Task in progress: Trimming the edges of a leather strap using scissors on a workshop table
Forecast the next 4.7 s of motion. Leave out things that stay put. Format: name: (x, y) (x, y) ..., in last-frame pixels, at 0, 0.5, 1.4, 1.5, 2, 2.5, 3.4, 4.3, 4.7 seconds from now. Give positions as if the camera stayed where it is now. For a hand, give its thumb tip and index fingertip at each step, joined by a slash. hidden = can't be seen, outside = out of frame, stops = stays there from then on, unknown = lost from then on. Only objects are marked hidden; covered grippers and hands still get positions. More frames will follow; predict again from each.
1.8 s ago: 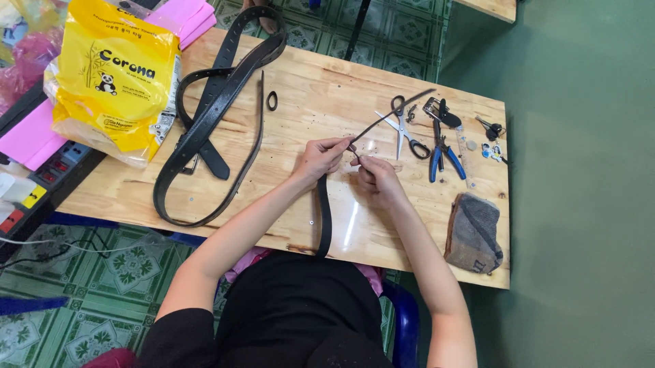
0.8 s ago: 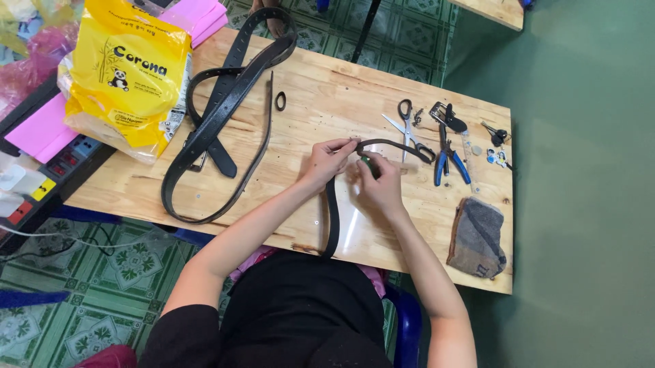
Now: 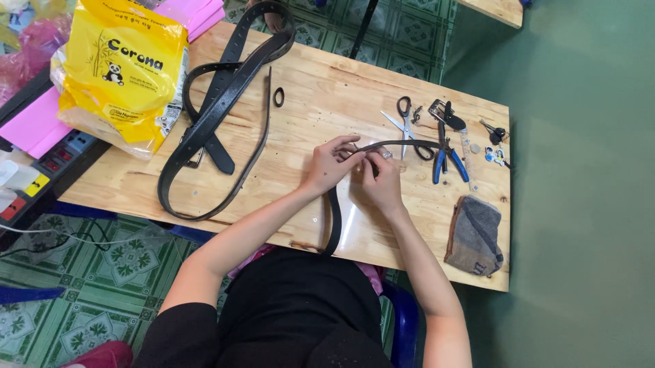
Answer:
left hand: (363, 154)/(358, 138) (364, 156)/(365, 143) (363, 152)/(365, 142) (360, 148)/(359, 140) (353, 136)/(350, 140) (352, 137)/(354, 138) (359, 148)/(355, 138) stops

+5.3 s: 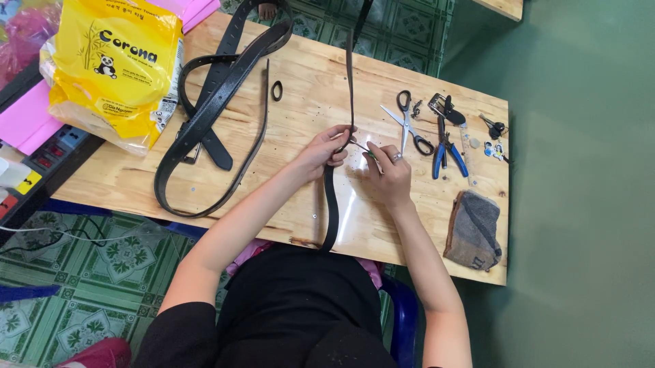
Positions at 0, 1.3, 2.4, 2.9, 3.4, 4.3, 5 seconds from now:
left hand: (349, 131)/(355, 128) (348, 129)/(354, 125) (350, 129)/(356, 126) (350, 129)/(355, 127) (348, 130)/(356, 127) (361, 146)/(357, 130) (341, 130)/(344, 123)
right hand: (366, 152)/(368, 145) (363, 154)/(360, 155) (372, 149)/(362, 157) (366, 152)/(357, 153) (365, 150)/(357, 153) (362, 156)/(357, 160) (364, 151)/(374, 146)

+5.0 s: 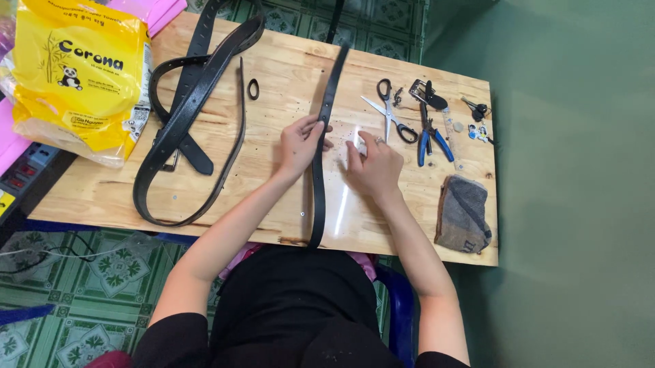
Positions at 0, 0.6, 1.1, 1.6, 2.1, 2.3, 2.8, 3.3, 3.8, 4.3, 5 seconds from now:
black leather strap: (319, 146) (328, 147) (329, 153) (333, 153) (326, 150) (326, 154) (328, 151) (326, 151) stops
left hand: (322, 125)/(324, 116) (331, 126)/(328, 114) (340, 136)/(344, 126) (341, 135)/(346, 126) (346, 141)/(348, 129) (341, 141)/(348, 128) (337, 140)/(344, 125) (335, 139)/(343, 126) (333, 136)/(340, 123) stops
right hand: (346, 144)/(356, 137) (358, 147)/(355, 140) (359, 139)/(355, 137) (360, 142)/(354, 138) (357, 144)/(351, 141) (352, 144)/(347, 140) (349, 146)/(347, 146) (355, 148)/(347, 151) (345, 147)/(350, 133) (347, 147)/(354, 144) (344, 147)/(349, 145)

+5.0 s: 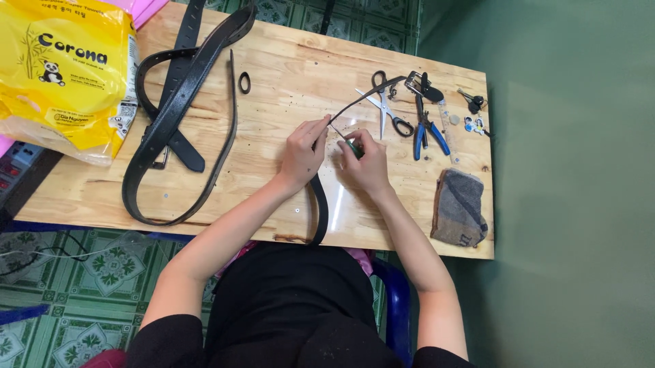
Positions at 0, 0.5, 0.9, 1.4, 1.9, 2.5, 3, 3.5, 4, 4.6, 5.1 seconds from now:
black leather strap: (317, 143) (317, 144) (318, 146) (317, 145) (316, 146) (316, 147) (314, 147) (311, 150) (312, 152) (313, 159) (332, 167)
left hand: (324, 129)/(331, 115) (323, 130)/(331, 119) (323, 131)/(331, 119) (321, 132)/(329, 120) (322, 133)/(330, 121) (322, 132)/(330, 121) (323, 134)/(331, 122) (325, 135)/(333, 123) (328, 131)/(327, 112) (330, 133)/(334, 128) (338, 133)/(339, 140)
right hand: (338, 142)/(343, 140) (340, 143)/(344, 145) (338, 142)/(345, 141) (338, 146)/(341, 146) (341, 141)/(333, 147) (342, 140)/(337, 144) (340, 138)/(334, 149) (337, 139)/(329, 150) (338, 149)/(337, 142) (338, 150)/(344, 154) (351, 151)/(347, 148)

